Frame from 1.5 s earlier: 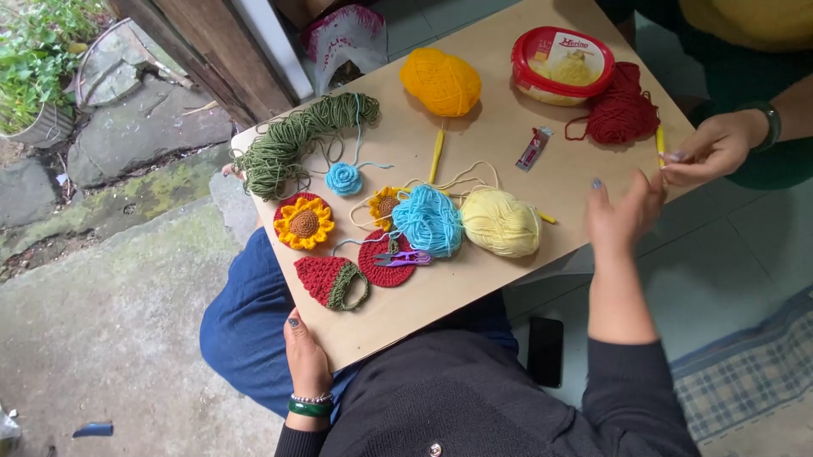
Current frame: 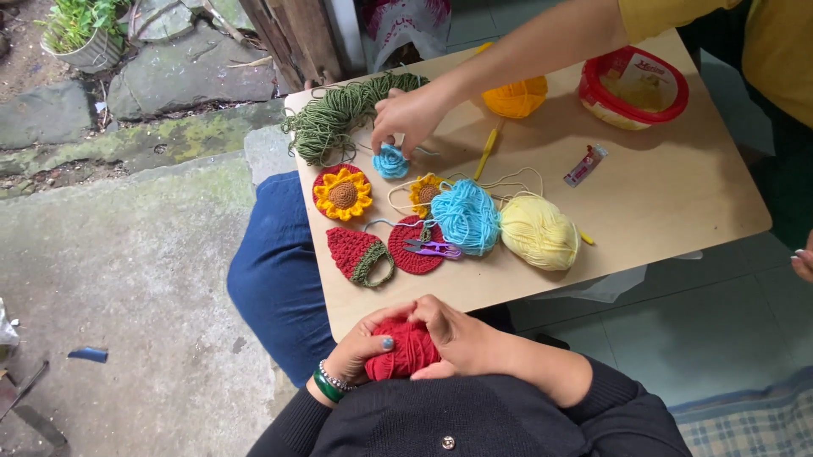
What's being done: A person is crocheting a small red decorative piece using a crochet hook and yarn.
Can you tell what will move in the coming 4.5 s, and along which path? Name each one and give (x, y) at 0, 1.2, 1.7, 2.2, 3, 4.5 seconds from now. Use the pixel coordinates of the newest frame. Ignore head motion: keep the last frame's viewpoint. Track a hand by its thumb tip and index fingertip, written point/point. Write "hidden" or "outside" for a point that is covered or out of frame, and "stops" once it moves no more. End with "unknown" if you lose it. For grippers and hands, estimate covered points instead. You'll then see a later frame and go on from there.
light blue yarn ball: (465, 216) (493, 174) (666, 166) (566, 112) stops
pale yellow yarn ball: (539, 232) (539, 232) (539, 232) (523, 219) (762, 136) (563, 140)
yellow-handled crochet hook: hidden (465, 184) (465, 184) (465, 184) (465, 184) (448, 180)
left hand: (394, 342)/(413, 306) (375, 348)/(390, 333) (380, 347)/(395, 333) stops
right hand: (414, 382)/(415, 321) (497, 184)/(506, 153) (688, 173)/(693, 133) (526, 258)/(534, 195) (710, 172)/(765, 126) (465, 205)/(461, 184)

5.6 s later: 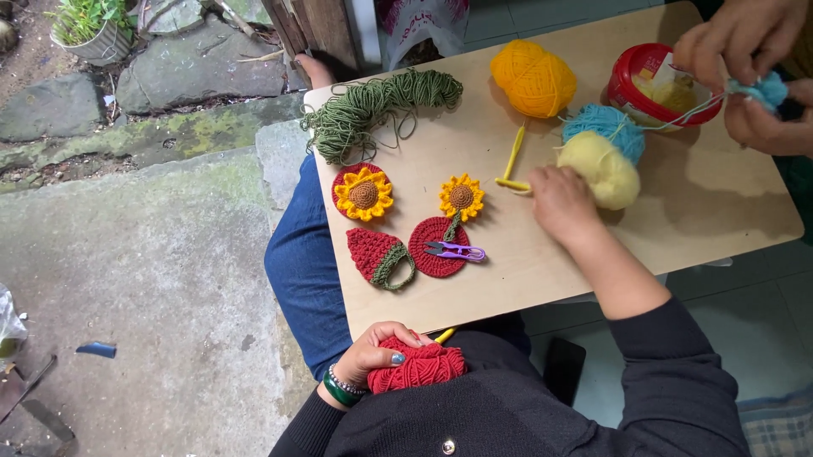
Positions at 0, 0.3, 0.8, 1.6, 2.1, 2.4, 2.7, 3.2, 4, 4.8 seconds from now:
red yarn ball: (417, 367) (417, 365) (422, 365) (411, 364) (404, 366) (405, 370) (420, 371) (410, 371) (417, 295) (414, 303)
pale yellow yarn ball: (601, 169) (620, 142) (583, 170) stops
yellow-handled crochet hook: (443, 336) (442, 335) (449, 334) (440, 336) (433, 337) (434, 339) (444, 343) (446, 337) (469, 277) (477, 259)
yellow-handled crochet hook: (513, 185) (530, 156) (522, 168) stops
yellow-handled crochet hook: (605, 224) (606, 211) (608, 194) (644, 168) stops
crochet sunflower with stem and red disc: (447, 230) (447, 230) (447, 230) (440, 229) (423, 192) stops
purple thread snips: (457, 251) (457, 251) (457, 251) (437, 249) (442, 222) (445, 200) stops
red crochet strawberry pouch with green rim: (379, 258) (379, 258) (379, 258) (379, 258) (379, 258) (379, 258) (364, 250) (361, 243) stops
left hand: (402, 359)/(416, 345) (402, 358)/(415, 345) (407, 360)/(420, 346) (395, 362)/(409, 347) (389, 362)/(402, 348) (389, 367)/(405, 353) (406, 368)/(425, 351) (393, 371)/(415, 354) (416, 311)/(411, 256) (417, 300)/(399, 260)
right hand: (543, 191)/(537, 186) (569, 154)/(553, 149) (591, 223)/(586, 205) (441, 267)/(441, 221) (434, 220)/(411, 194) (436, 276)/(424, 258) (373, 306)/(355, 268) (419, 283)/(407, 258) (466, 284)/(444, 274) (458, 269)/(452, 263)

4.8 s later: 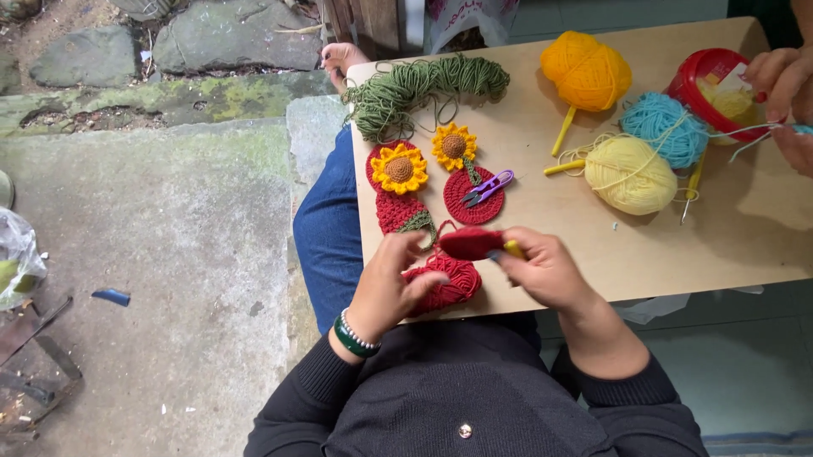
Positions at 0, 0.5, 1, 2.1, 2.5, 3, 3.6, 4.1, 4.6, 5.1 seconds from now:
red yarn ball: (443, 283) (389, 339) hidden hidden hidden hidden hidden hidden hidden hidden
unfinished red crochet circle: (470, 242) (519, 283) (488, 303) (486, 244) (447, 268) (454, 275) (449, 272) (458, 260) (448, 266) (456, 253)
yellow-handled crochet hook: (512, 248) (554, 278) (519, 300) (530, 248) (483, 251) (474, 245) (468, 243) (473, 240) (470, 241) (487, 248)
left hand: (447, 281)/(433, 239) (374, 347)/(377, 346) (411, 322)/(413, 313) (379, 283)/(364, 265) (442, 250)/(440, 234) (451, 256)/(441, 257) (450, 270)/(434, 223) (454, 281)/(441, 204) (451, 250)/(442, 195) (462, 277)/(456, 189)
right hand: (491, 255)/(486, 249) (536, 289)/(521, 283) (499, 306)/(494, 307) (502, 253)/(512, 273) (470, 261)/(477, 277) (467, 257)/(457, 243) (462, 256)/(462, 243) (471, 255)/(469, 242) (481, 254)/(466, 224) (463, 283)/(459, 248)

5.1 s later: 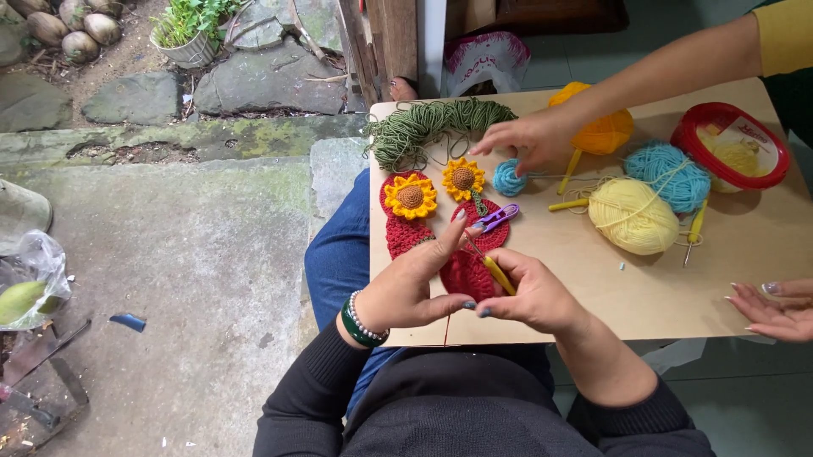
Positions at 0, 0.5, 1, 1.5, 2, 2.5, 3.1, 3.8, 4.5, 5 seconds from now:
unfinished red crochet circle: (467, 277) (481, 312) (480, 300) (483, 298) (490, 291) (476, 287) (459, 289) (484, 266) (511, 249) (511, 251)
yellow-handled crochet hook: (497, 273) (492, 278) (495, 271) (498, 270) (503, 264) (494, 265) (483, 271) (514, 275) (570, 253) (565, 265)
left hand: (473, 297)/(468, 213) (455, 317)/(475, 227) (385, 254)/(467, 225) (404, 253)/(476, 215) (486, 297)/(482, 205) (472, 265)/(456, 205) (457, 262)/(438, 211) (479, 259)/(451, 207) (493, 263)/(506, 185) (501, 291)/(513, 185)
right hand: (473, 306)/(470, 273) (477, 301)/(478, 298) (478, 300)/(481, 294) (482, 300)/(483, 293) (488, 293)/(487, 286) (501, 277)/(498, 266) (495, 282)/(487, 265) (509, 278)/(506, 262) (574, 256)/(571, 239) (563, 268)/(570, 248)

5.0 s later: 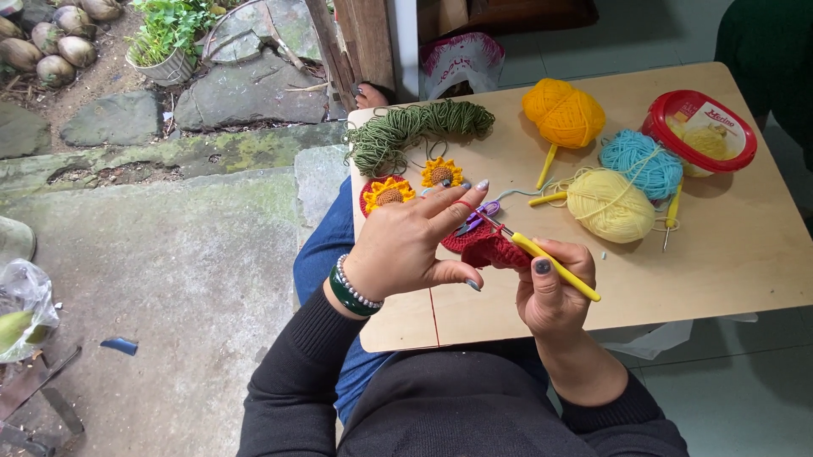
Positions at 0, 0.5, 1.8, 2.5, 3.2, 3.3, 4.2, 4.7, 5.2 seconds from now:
unfinished red crochet circle: (493, 250) (488, 253) (454, 266) (448, 276) (450, 287) (453, 288) (453, 304) (455, 303) (457, 276)
yellow-handled crochet hook: (546, 260) (532, 259) (504, 271) (505, 277) (521, 279) (523, 282) (529, 305) (533, 309) (526, 274)
left hand: (482, 291)/(487, 186) (486, 256)/(469, 194) (456, 257)/(442, 214) (457, 261)/(437, 216) (462, 274)/(453, 225) (462, 279)/(454, 229) (449, 290)/(465, 243) (449, 288)/(469, 243) (474, 286)/(467, 240)
right hand: (544, 264)/(550, 243) (531, 263)/(531, 244) (493, 269)/(485, 253) (494, 272)/(488, 256) (511, 282)/(501, 267) (513, 284)/(504, 271) (512, 306)/(506, 302) (517, 314)/(509, 308) (518, 273)/(506, 263)

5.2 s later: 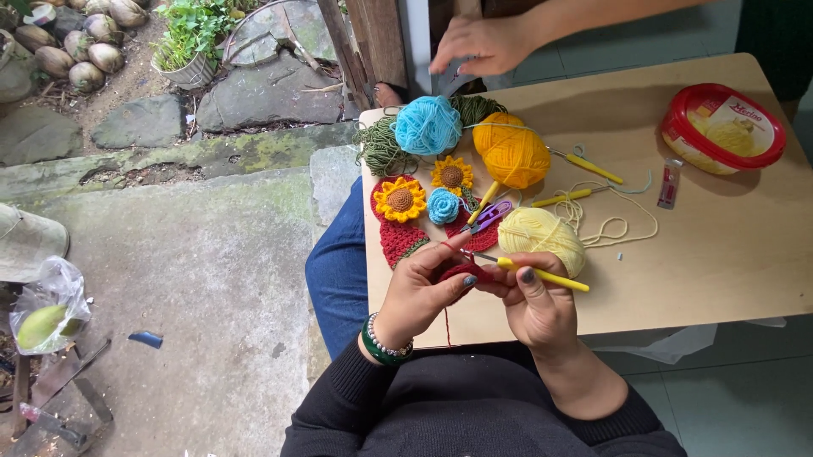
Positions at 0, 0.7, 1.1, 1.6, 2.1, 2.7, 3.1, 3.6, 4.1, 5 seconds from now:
unfinished red crochet circle: (462, 274) (463, 275) (460, 274) (470, 281) (462, 292) (457, 276) (454, 271) (450, 266) (454, 264) (450, 270)
yellow-handled crochet hook: (533, 273) (529, 270) (522, 284) (523, 261) (540, 258) (549, 251) (543, 264) (530, 284) (515, 308) (494, 322)
left hand: (479, 285)/(472, 238) (469, 272)/(454, 215) (475, 278)/(460, 215) (482, 279)/(477, 230) (475, 289)/(484, 246) (466, 282)/(473, 239) (466, 280)/(470, 235) (460, 272)/(461, 228) (463, 272)/(460, 224) (451, 276)/(461, 230)
right hand: (525, 271)/(513, 262) (521, 268)/(512, 252) (512, 282)/(502, 266) (528, 259)/(517, 247) (534, 260)/(516, 259) (531, 257)/(516, 253) (514, 262)/(504, 259) (503, 271)/(496, 266) (486, 282)/(478, 273) (480, 307)/(464, 304)

